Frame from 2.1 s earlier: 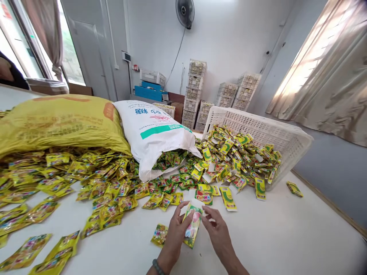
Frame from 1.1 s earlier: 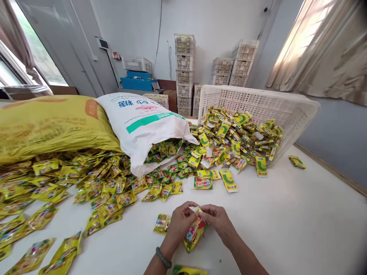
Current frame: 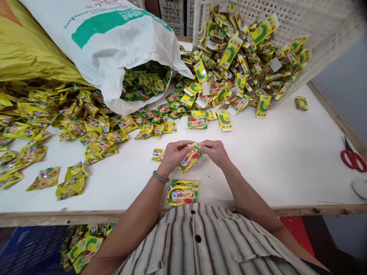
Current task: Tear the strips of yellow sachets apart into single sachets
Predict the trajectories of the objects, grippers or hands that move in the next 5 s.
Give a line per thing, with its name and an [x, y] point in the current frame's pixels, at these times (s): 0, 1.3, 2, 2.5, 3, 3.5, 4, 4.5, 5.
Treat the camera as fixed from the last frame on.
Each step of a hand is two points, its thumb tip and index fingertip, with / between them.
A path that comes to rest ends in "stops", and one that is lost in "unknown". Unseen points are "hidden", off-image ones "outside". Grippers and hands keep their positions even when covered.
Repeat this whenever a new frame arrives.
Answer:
yellow-green Twins candy box: [190, 157] [189, 179] [194, 173] stops
yellow-green Twins candy box: [197, 122] [197, 122] [157, 133] [161, 143] [166, 149] [166, 153] [160, 148] [163, 148] [165, 152]
small green sachet: hidden hidden hidden [175, 110] [176, 133] [173, 141] [161, 130] [165, 136] hidden
small yellow sachet: [170, 128] [170, 128] [170, 128] [170, 128] [170, 128] [170, 128] [172, 127] [175, 126] [172, 135]
left hand: [196, 147]/[195, 143] [200, 167]/[202, 163] [153, 124]/[148, 126] [155, 132]/[151, 130] [165, 140]/[164, 135] [165, 143]/[169, 140] [159, 138]/[157, 134] [161, 138]/[160, 134] [164, 143]/[165, 136]
right hand: [197, 146]/[195, 144] [201, 129]/[199, 129] [169, 131]/[166, 124] [175, 110]/[171, 109] [175, 124]/[175, 127] [166, 134]/[168, 138] [171, 118]/[171, 119] [175, 124]/[180, 122] [170, 137]/[175, 137]

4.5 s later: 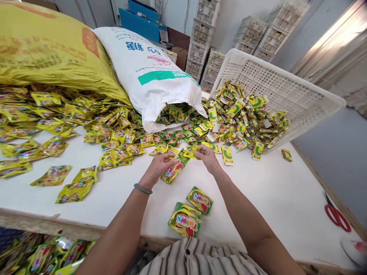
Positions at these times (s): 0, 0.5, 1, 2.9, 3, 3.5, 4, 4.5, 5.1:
yellow-green Twins candy box: [173, 170] [175, 174] [176, 174] [179, 171] [182, 168] [181, 174] [181, 175] [181, 176] [187, 171]
small yellow sachet: [190, 152] [187, 160] [187, 159] hidden hidden hidden hidden hidden hidden
left hand: [182, 161]/[177, 156] [184, 165]/[182, 159] [185, 167]/[185, 158] [187, 163]/[184, 156] [188, 163]/[185, 155] [186, 162]/[178, 157] [187, 164]/[179, 156] [187, 164]/[182, 158] [174, 151]/[180, 155]
right hand: [193, 151]/[195, 150] [188, 161]/[190, 161] [183, 160]/[186, 160] [184, 163]/[187, 165] [187, 162]/[190, 160] [187, 164]/[185, 164] [189, 163]/[187, 163] [187, 169]/[186, 158] [192, 169]/[198, 156]

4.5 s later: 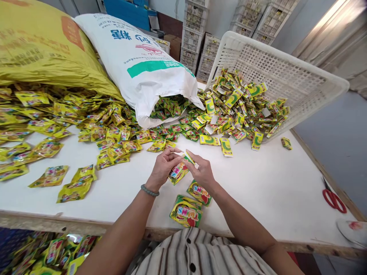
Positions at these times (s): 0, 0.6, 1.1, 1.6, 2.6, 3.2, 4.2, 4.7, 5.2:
yellow-green Twins candy box: [179, 170] [185, 164] [192, 168] [198, 193] stops
yellow-green Twins candy box: [209, 140] [209, 140] [209, 140] [209, 140] [179, 154] [175, 155] [174, 163] [165, 160] [172, 166]
small yellow sachet: hidden hidden [172, 172] [177, 168] hidden [184, 157] [183, 157] [182, 157] [186, 154]
small green sachet: hidden hidden hidden hidden [191, 133] [200, 145] [185, 150] [174, 147] hidden
left hand: [184, 157]/[179, 152] [170, 145]/[177, 149] [180, 154]/[178, 149] [180, 167]/[173, 160] [178, 149]/[174, 148] [175, 161]/[173, 152] [181, 156]/[180, 153] [172, 152]/[166, 148] [180, 157]/[176, 153]
right hand: [185, 163]/[183, 151] [190, 162]/[196, 149] [199, 164]/[201, 160] [210, 146]/[208, 146] [192, 143]/[188, 139] [202, 143]/[202, 142] [191, 149]/[193, 150] [185, 151]/[188, 149] [190, 150]/[194, 151]

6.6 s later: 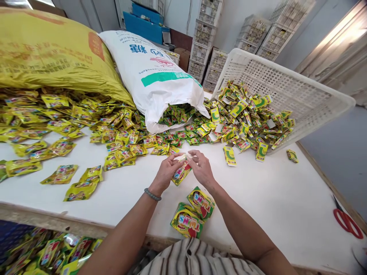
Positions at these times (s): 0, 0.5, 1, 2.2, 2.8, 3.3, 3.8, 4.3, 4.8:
yellow-green Twins candy box: [181, 171] [181, 169] [182, 172] [183, 172] [184, 175] [185, 175] [185, 176] [183, 176] [188, 178]
left hand: [187, 160]/[184, 154] [187, 158]/[182, 153] [188, 162]/[180, 155] [187, 160]/[182, 154] [189, 165]/[186, 158] [190, 165]/[188, 160] [190, 166]/[187, 160] [189, 164]/[186, 160] [196, 167]/[190, 160]
right hand: [189, 157]/[189, 153] [190, 160]/[188, 159] [190, 162]/[187, 163] [191, 167]/[189, 158] [193, 165]/[188, 164] [196, 163]/[190, 167] [194, 164]/[190, 163] [194, 168]/[188, 163] [202, 171]/[197, 161]

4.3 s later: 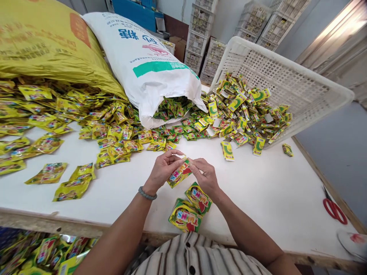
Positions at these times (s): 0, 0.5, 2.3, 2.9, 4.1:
yellow-green Twins candy box: [198, 197] [198, 197] [202, 189] hidden hidden
yellow-green Twins candy box: [179, 173] [185, 174] [199, 182] hidden hidden
yellow-green Twins candy box: [185, 218] [185, 218] [194, 213] hidden hidden
yellow-green Twins candy box: [188, 205] [188, 205] [196, 204] hidden hidden
bunch of large yellow sachets: [75, 183] [75, 183] [75, 183] [75, 183] [77, 175]
left hand: [186, 160]/[183, 156] [194, 163]/[187, 156] [190, 219]/[199, 182] unknown
right hand: [191, 164]/[185, 159] [199, 167]/[194, 156] [214, 178]/[201, 170] [175, 191]/[180, 164] [196, 182]/[194, 171]

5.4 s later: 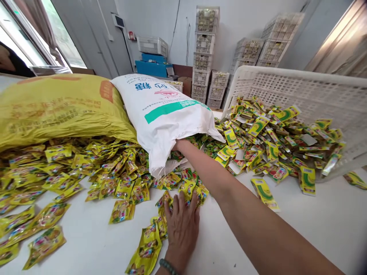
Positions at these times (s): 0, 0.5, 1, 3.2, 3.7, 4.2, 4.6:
handful of green sachets: hidden [181, 147] [194, 167] [197, 202] stops
yellow-green Twins candy box: [264, 193] [264, 193] [264, 193] [264, 193] [264, 193] [264, 193] [280, 222]
left hand: [194, 207]/[195, 192] [193, 206]/[189, 200] [193, 204]/[189, 199] unknown

